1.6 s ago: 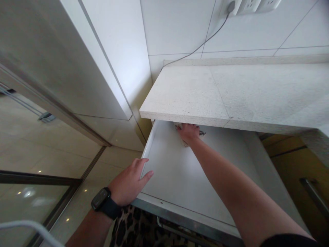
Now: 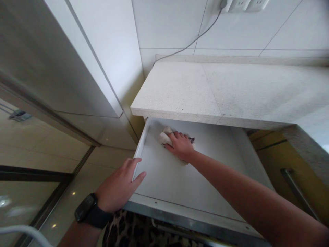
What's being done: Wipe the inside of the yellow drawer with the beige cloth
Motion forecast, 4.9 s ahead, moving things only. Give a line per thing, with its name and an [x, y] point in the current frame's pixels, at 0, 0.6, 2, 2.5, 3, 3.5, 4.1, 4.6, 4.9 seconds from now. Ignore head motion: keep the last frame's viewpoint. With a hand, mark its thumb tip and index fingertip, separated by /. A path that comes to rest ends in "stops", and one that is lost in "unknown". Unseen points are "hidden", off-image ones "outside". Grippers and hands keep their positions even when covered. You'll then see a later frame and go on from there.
beige patterned cloth: [175, 141] [166, 129] [176, 160] [207, 137] [160, 167] [193, 140] [212, 146] [179, 186] [205, 147]
right hand: [166, 145]/[169, 136] [160, 131]/[164, 125] [171, 169]/[168, 156] [199, 135]/[204, 128] [156, 181]/[152, 166] [184, 143]/[188, 134] [200, 145]/[205, 138] [179, 199]/[171, 180] [196, 154]/[197, 142]

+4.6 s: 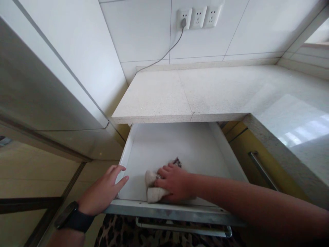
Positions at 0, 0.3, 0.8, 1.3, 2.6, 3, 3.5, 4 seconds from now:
beige patterned cloth: [163, 183] [185, 143] [170, 158] [164, 177] [198, 162] [217, 188] [200, 145] [210, 153]
left hand: [127, 175]/[127, 170] [126, 176]/[126, 171] [126, 177]/[127, 172] [128, 176]/[127, 167] [200, 180]/[203, 162] [222, 211]/[228, 195] [209, 150]/[207, 141] [222, 161]/[216, 152]
right hand: [163, 195]/[156, 179] [178, 150]/[179, 140] [165, 169]/[163, 156] [165, 192]/[155, 175] [234, 148]/[228, 147] stops

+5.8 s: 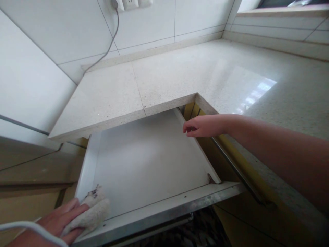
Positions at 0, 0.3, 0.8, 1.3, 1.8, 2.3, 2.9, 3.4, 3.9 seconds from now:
beige patterned cloth: [88, 212] [93, 212] [141, 196] [182, 185] [184, 187] [167, 185] [170, 169] [169, 171] [161, 131]
left hand: [80, 223]/[88, 208] [83, 224]/[91, 208] [139, 212]/[143, 200] [185, 200]/[182, 187] [182, 212]/[179, 195] [166, 201]/[168, 189] [154, 160]/[158, 158] [150, 161]/[154, 164] [146, 158]/[152, 151]
right hand: [188, 135]/[185, 134] [189, 136]/[185, 135] [189, 136]/[185, 135] [187, 134]/[184, 133] [187, 133]/[184, 132] [188, 131]/[184, 131] [183, 146]/[176, 141] [183, 183]/[164, 170] [169, 140]/[165, 133]

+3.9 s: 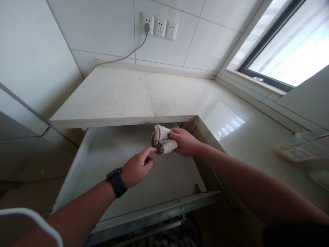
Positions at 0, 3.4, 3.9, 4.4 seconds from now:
beige patterned cloth: [166, 139] hidden [179, 138] hidden
left hand: [154, 160]/[158, 154] [165, 233]/[166, 211] stops

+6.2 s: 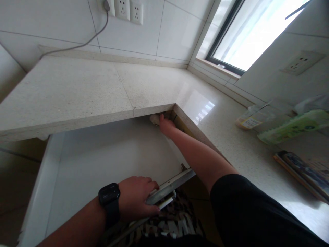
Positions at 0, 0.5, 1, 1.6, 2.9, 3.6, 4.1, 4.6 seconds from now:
beige patterned cloth: [157, 120] [169, 134] [187, 139] [211, 147] [58, 208] [124, 170] [186, 126] [182, 122]
yellow drawer with white interior: [114, 172] [114, 172] [119, 169] [116, 165] [122, 151] [125, 150] [119, 152] [119, 152]
left hand: [159, 212]/[159, 194] [158, 215]/[158, 195] [154, 207]/[145, 203] [152, 184]/[143, 185] [135, 189]/[136, 184] [138, 189]/[139, 180] [136, 191]/[138, 174] [136, 191]/[138, 174]
right hand: [162, 124]/[162, 118] [170, 140]/[172, 133] [194, 141]/[196, 131] [216, 151]/[224, 139] outside/[10, 236] [127, 170]/[111, 164] [189, 130]/[192, 117] [190, 128]/[184, 115]

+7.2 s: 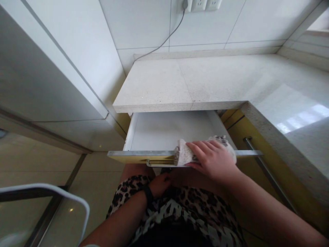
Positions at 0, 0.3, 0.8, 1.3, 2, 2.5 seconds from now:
beige patterned cloth: [203, 151] [240, 151] [173, 153] [162, 150] [236, 147] [176, 153]
right hand: [189, 162]/[189, 145] [231, 158]/[233, 145] [151, 158]/[160, 150] [146, 160]/[152, 146] [212, 155]/[217, 141] [155, 151]/[163, 151]

